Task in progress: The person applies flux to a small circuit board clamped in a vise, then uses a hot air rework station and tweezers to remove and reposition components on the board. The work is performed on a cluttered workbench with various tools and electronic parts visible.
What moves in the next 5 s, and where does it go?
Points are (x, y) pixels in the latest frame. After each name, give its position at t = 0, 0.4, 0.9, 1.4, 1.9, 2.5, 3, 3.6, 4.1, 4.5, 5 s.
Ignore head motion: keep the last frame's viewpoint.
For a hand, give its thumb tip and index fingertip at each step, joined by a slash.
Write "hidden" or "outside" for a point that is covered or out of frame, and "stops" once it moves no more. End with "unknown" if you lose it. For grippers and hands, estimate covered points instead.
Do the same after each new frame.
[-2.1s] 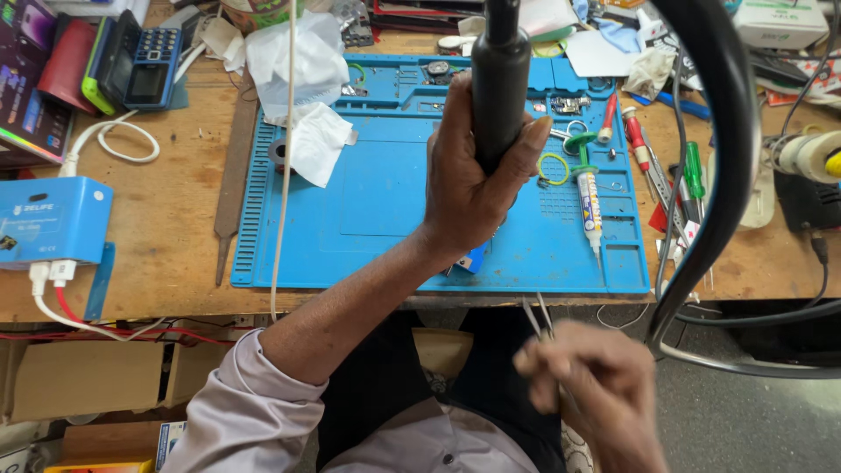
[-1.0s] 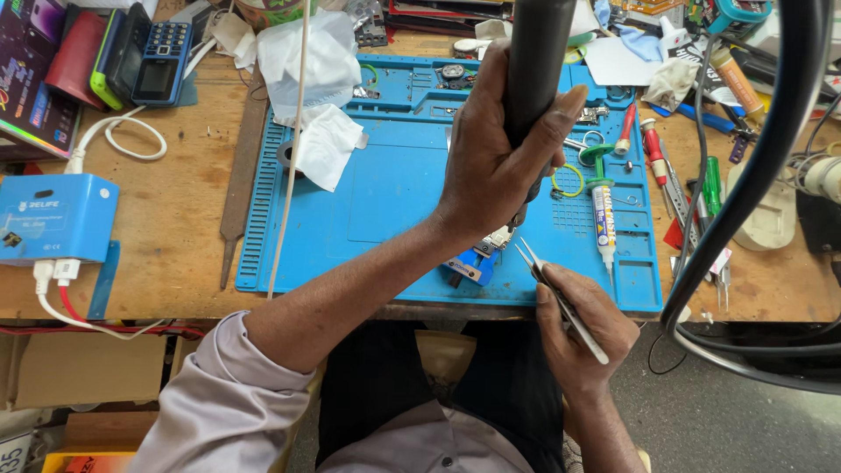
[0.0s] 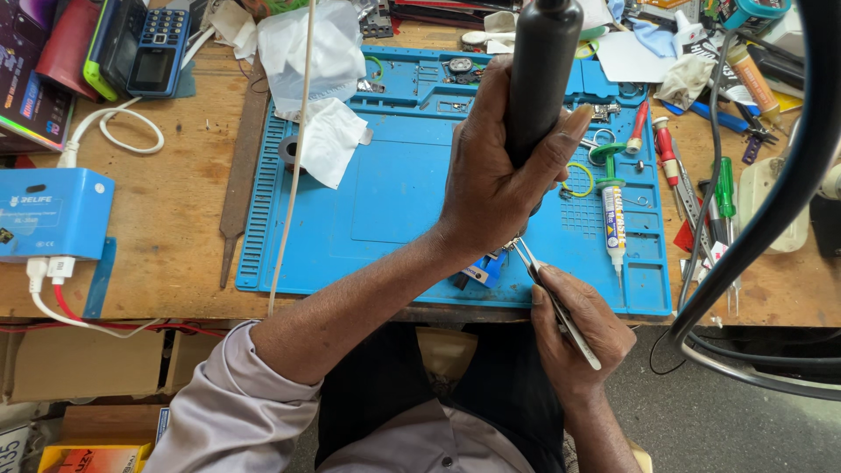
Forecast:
left hand: (581, 126)/(555, 96) (581, 127)/(554, 93) (580, 129)/(552, 92) (580, 132)/(553, 93) (581, 131)/(554, 96) (585, 134)/(557, 98) (586, 130)/(557, 99) (589, 124)/(559, 93) (592, 119)/(560, 90) (590, 118)/(563, 79) (588, 117)/(559, 85)
right hand: (538, 287)/(549, 272) (535, 289)/(546, 272) (535, 287)/(547, 271) (533, 287)/(542, 271) (526, 292)/(531, 276) (527, 290)/(534, 274) (542, 292)/(552, 279) (546, 290)/(556, 278) (547, 288)/(563, 274) (547, 288)/(563, 274) (542, 283)/(557, 268)

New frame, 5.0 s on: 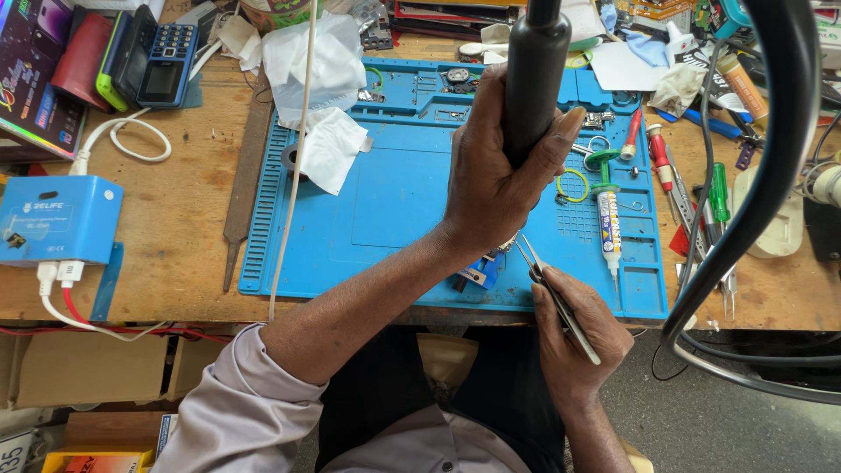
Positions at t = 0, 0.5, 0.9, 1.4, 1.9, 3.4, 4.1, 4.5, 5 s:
black hot air gun handpiece: (534, 87) (528, 82) (523, 77) (516, 76) (513, 78) (516, 92) stops
left hand: (574, 125)/(546, 96) (570, 124)/(542, 93) (565, 121)/(538, 86) (558, 117)/(529, 84) (555, 120)/(527, 94) (554, 136)/(528, 105) (558, 141)/(530, 114) stops

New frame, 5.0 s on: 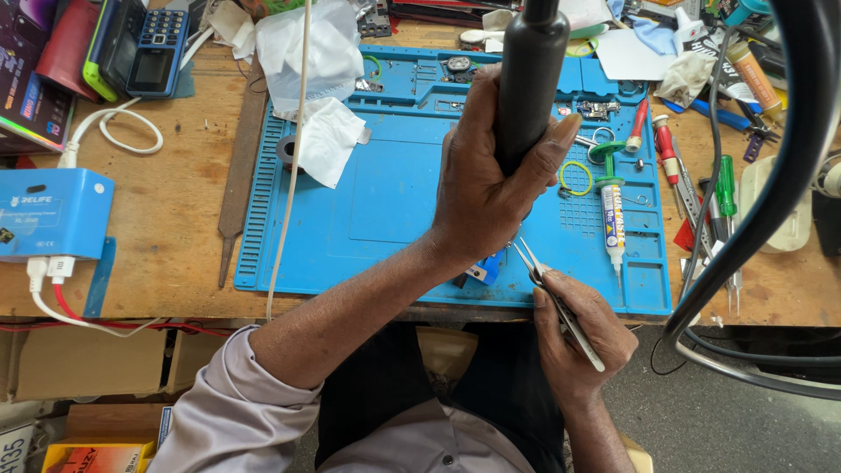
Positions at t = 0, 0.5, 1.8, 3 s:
right hand: (542, 290)/(552, 279) (540, 289)/(550, 279) (535, 283)/(547, 266) (529, 281)/(540, 261)

